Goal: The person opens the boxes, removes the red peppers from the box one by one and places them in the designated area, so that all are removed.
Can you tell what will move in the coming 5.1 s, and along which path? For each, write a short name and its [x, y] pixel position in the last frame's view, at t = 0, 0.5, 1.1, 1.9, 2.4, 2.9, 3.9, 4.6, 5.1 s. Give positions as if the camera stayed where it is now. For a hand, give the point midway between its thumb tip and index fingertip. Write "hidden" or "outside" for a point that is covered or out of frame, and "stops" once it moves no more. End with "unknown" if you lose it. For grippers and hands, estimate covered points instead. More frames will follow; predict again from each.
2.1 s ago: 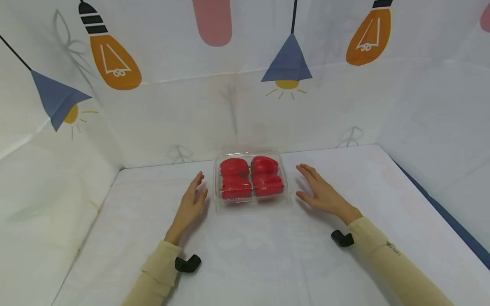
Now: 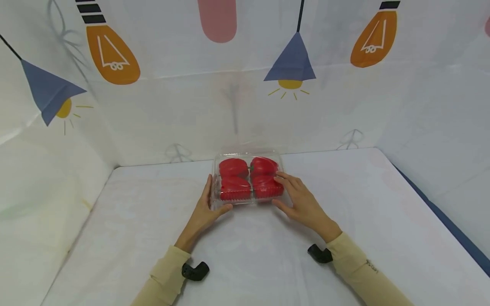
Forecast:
clear plastic clamshell box: [250, 179] [250, 179] [248, 179] [248, 178] [248, 177] [248, 176] [250, 175] [249, 171] [248, 167]
right hand: [275, 193] [275, 193] [275, 192] [277, 193] [277, 191] [277, 189] [289, 172] [287, 148] [287, 151]

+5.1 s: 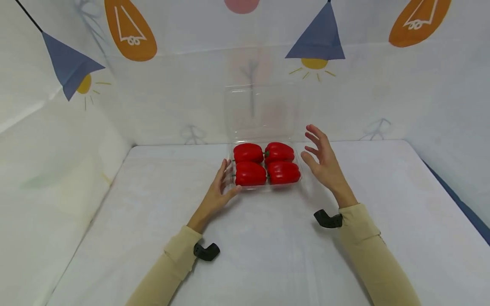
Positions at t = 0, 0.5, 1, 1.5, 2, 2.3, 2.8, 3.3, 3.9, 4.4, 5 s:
left hand: [233, 173] [232, 174] [231, 174] [231, 174] [232, 174] [232, 174] [232, 174] [232, 175] [232, 175] [239, 180] [238, 183]
right hand: [307, 140] [291, 158] [283, 169] [280, 175] [280, 176] stops

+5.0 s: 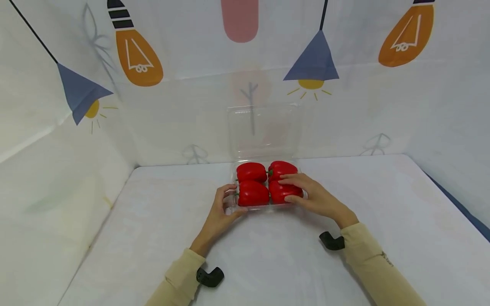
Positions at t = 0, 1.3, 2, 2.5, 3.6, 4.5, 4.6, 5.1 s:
red bell pepper: [286, 191] [285, 191] [285, 190] [289, 189] [293, 185] [300, 175] [300, 173] [306, 164]
right hand: [284, 195] [284, 198] [284, 193] [292, 192] [296, 183] [306, 172] [307, 171] [317, 162]

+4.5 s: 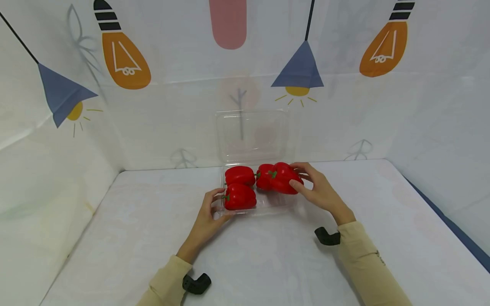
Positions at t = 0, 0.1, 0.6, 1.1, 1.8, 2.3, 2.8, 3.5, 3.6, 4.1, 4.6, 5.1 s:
red bell pepper: [286, 178] [287, 177] [293, 168] [300, 166] [304, 170] stops
right hand: [292, 176] [293, 175] [303, 166] [312, 163] [315, 165] [316, 166] [315, 168] [313, 171] [313, 170] [316, 173] [316, 173] unknown

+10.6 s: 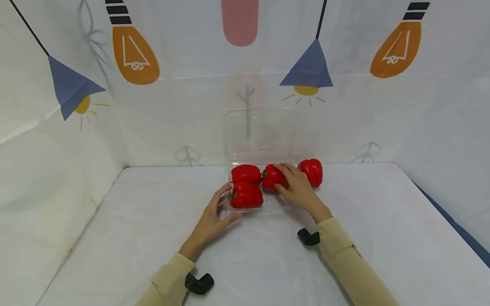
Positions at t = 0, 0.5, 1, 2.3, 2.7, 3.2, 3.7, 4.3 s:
red bell pepper: [276, 177] [276, 177] [276, 179] [279, 175] [282, 171] [284, 168] [290, 168] [297, 165]
right hand: [276, 178] [277, 178] [277, 179] [280, 176] [284, 171] [288, 168] [296, 167] [304, 165]

